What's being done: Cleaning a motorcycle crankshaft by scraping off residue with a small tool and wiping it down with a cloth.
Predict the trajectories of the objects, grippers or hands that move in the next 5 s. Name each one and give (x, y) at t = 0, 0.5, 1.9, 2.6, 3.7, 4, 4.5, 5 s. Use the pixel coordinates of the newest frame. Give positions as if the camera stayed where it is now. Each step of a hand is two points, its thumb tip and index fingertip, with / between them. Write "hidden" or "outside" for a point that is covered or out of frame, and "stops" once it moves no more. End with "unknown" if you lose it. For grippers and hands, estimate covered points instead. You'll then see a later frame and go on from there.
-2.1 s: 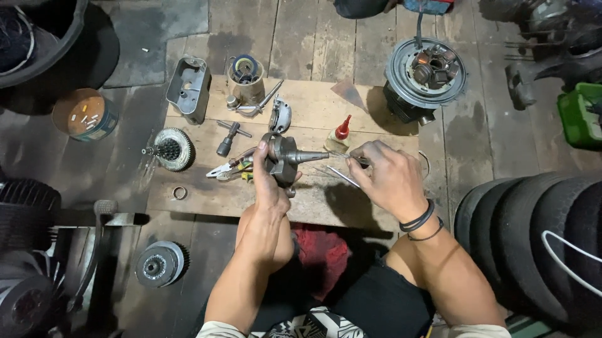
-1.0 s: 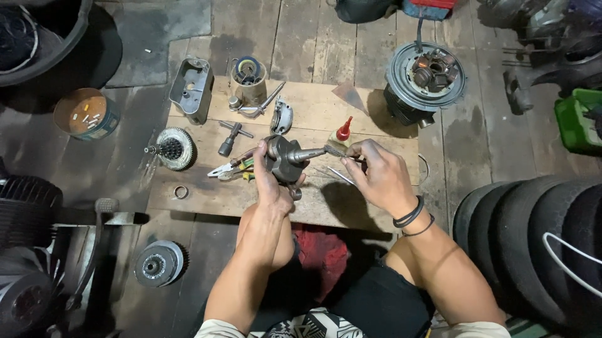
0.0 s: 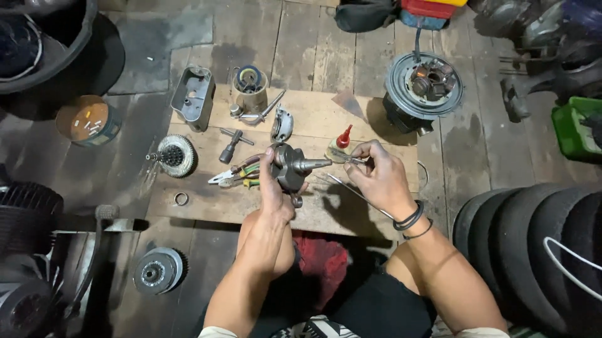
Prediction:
steel motorcycle crankshaft: (291, 168) (292, 169) (285, 167) (293, 169) (324, 184) (323, 184) (324, 188) (327, 196)
small metal scraping tool: (347, 159) (350, 162) (357, 150) (345, 157) (363, 181) (363, 165) (355, 176) (358, 181)
left hand: (269, 146)/(286, 151) (270, 145)/(287, 152) (259, 146)/(278, 151) (267, 149)/(285, 153) (328, 177)/(314, 161) (329, 182)/(314, 162) (332, 186)/(318, 163) (322, 206)/(324, 164)
right hand: (349, 170)/(356, 158) (342, 168)/(358, 163) (359, 161)/(364, 152) (355, 165)/(355, 159) (357, 179)/(364, 177) (365, 165)/(376, 163) (352, 174)/(363, 175) (360, 177)/(371, 177)

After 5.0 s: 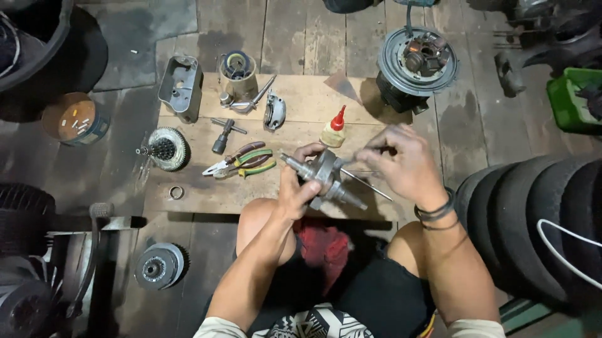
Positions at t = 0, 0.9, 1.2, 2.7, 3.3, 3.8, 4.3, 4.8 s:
steel motorcycle crankshaft: (325, 177) (310, 158) (315, 160) (317, 170) (317, 166) (321, 170) (319, 171) (325, 173)
small metal scraping tool: (356, 160) (383, 136) (375, 135) (361, 154) (347, 157) (347, 163) (350, 159) (361, 151)
left hand: (319, 186)/(320, 144) (290, 133)/(306, 141) (298, 133)/(313, 143) (318, 183)/(305, 144) (317, 176)/(305, 145) (323, 180)/(309, 146) (321, 182)/(308, 146) (326, 184)/(315, 149)
right hand: (357, 155)/(368, 154) (392, 139)/(397, 139) (385, 147)/(384, 139) (357, 155)/(371, 157) (348, 162)/(355, 162) (349, 165)/(361, 163) (351, 163)/(364, 160) (363, 155)/(376, 152)

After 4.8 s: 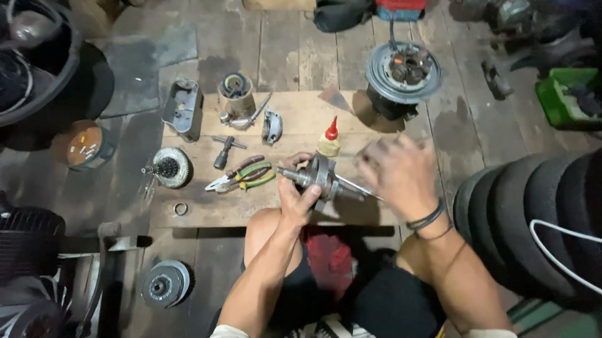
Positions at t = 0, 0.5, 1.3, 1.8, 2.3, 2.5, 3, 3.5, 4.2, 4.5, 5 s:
steel motorcycle crankshaft: (321, 178) (322, 177) (318, 177) (316, 177) (283, 111) (243, 43) (268, 93) (295, 153) (306, 165) (309, 159) (313, 160)
small metal scraping tool: (354, 156) (355, 159) (347, 167) (366, 145) (410, 83) (405, 75) (390, 51) (365, 119) (341, 152) (367, 130) (367, 138)
left hand: (322, 189)/(310, 157) (325, 188)/(312, 156) (317, 185)/(307, 153) (311, 177)/(304, 153) (251, 97)/(269, 93) (189, 31)/(236, 23) (233, 73)/(262, 72) (272, 141)/(289, 125) (304, 168)/(297, 139) (295, 157)/(297, 132) (289, 136)/(306, 144)
right hand: (356, 160)/(368, 156) (356, 163)/(368, 161) (349, 170)/(360, 172) (375, 149)/(379, 148) (404, 75)/(409, 92) outside (395, 58)/(397, 56) (369, 125)/(370, 121) (342, 154)/(348, 152) (365, 141)/(372, 131) (375, 142)/(375, 138)

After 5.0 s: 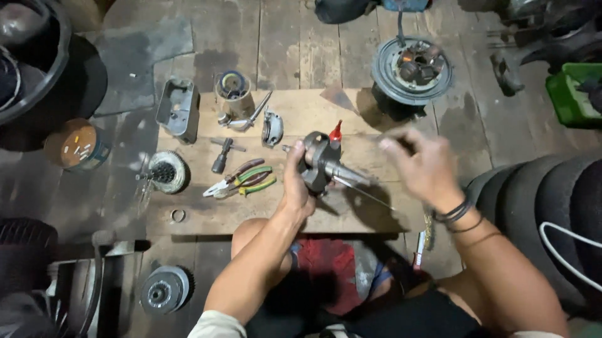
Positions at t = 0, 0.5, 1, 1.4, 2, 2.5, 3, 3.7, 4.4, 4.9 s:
steel motorcycle crankshaft: (320, 162) (324, 163) (326, 163) (330, 172) (307, 193) (282, 199) (300, 182) (296, 178) (308, 176) (307, 177)
small metal scraping tool: (379, 140) (380, 138) (381, 137) (390, 148) (417, 161) (388, 179) (346, 191) (363, 182) (373, 173) (364, 208)
left hand: (295, 138)/(313, 145) (289, 134)/(319, 141) (294, 137)/(320, 139) (296, 149)/(322, 151) (265, 169)/(292, 167) (231, 184)/(263, 175) (263, 166)/(289, 176) (280, 176)/(278, 167) (289, 165)/(284, 169) (282, 161)/(286, 169)
right hand: (387, 144)/(387, 140) (392, 142)/(392, 139) (387, 138)/(395, 143) (392, 153)/(411, 166) (424, 162)/(421, 159) (406, 187)/(409, 179) (356, 195)/(378, 207) (378, 179)/(396, 200) (380, 182)/(404, 196) (362, 220)/(378, 230)

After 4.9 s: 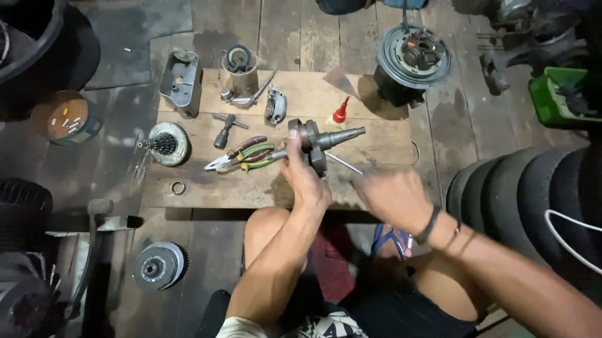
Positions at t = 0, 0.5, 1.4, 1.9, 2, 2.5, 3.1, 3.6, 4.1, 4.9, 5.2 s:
steel motorcycle crankshaft: (309, 146) (309, 145) (318, 144) (316, 143) (317, 144) (305, 149) (290, 160) (314, 161) (304, 155) (298, 151) (298, 149)
small metal scraping tool: (362, 175) (368, 146) (364, 146) (356, 151) (364, 144) (389, 126) (385, 117) (379, 141) (357, 147) (352, 140) (341, 141)
left hand: (288, 129)/(289, 139) (268, 123)/(299, 132) (281, 125)/(309, 134) (278, 121)/(303, 130) (282, 127)/(308, 136) (261, 126)/(296, 129) (235, 146)/(281, 139) (275, 141)/(306, 142) (261, 138)/(294, 133) (255, 136)/(285, 143) (254, 134)/(283, 133)
right hand: (360, 186)/(374, 194) (380, 149)/(386, 149) (367, 151)/(371, 155) (356, 160)/(366, 159) (363, 144)/(369, 146) (390, 134)/(406, 138) (400, 133)/(398, 124) (387, 133)/(390, 142) (373, 145)/(365, 143) (367, 142)/(372, 140) (347, 143)/(363, 152)

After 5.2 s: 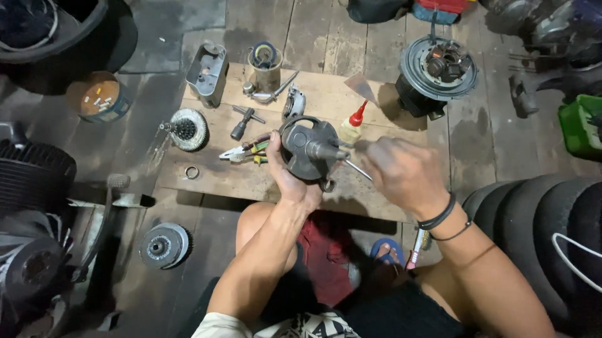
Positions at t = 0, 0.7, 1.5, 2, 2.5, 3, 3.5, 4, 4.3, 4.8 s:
steel motorcycle crankshaft: (309, 148) (312, 149) (313, 152) (313, 151) (313, 147) (315, 147) (322, 148) (333, 154) (334, 157) (346, 165)
small metal scraping tool: (354, 146) (367, 151) (349, 187) (360, 182) (349, 186) (366, 156) (378, 148) (372, 155) (366, 155) (390, 125)
left hand: (269, 129)/(297, 131) (273, 128)/(305, 128) (271, 129)/(321, 126) (273, 131)/(309, 129) (270, 129)/(302, 128) (279, 125)/(302, 125) (296, 125)/(315, 138) (325, 137)/(318, 138) (326, 138)/(321, 142) (334, 147)/(337, 142)
right hand: (359, 149)/(374, 160) (369, 149)/(380, 155) (353, 184)/(365, 194) (358, 180)/(375, 185) (349, 183)/(362, 189) (376, 159)/(379, 163) (382, 152)/(395, 156) (380, 154)/(382, 152) (372, 156)/(381, 159) (407, 126)/(405, 125)

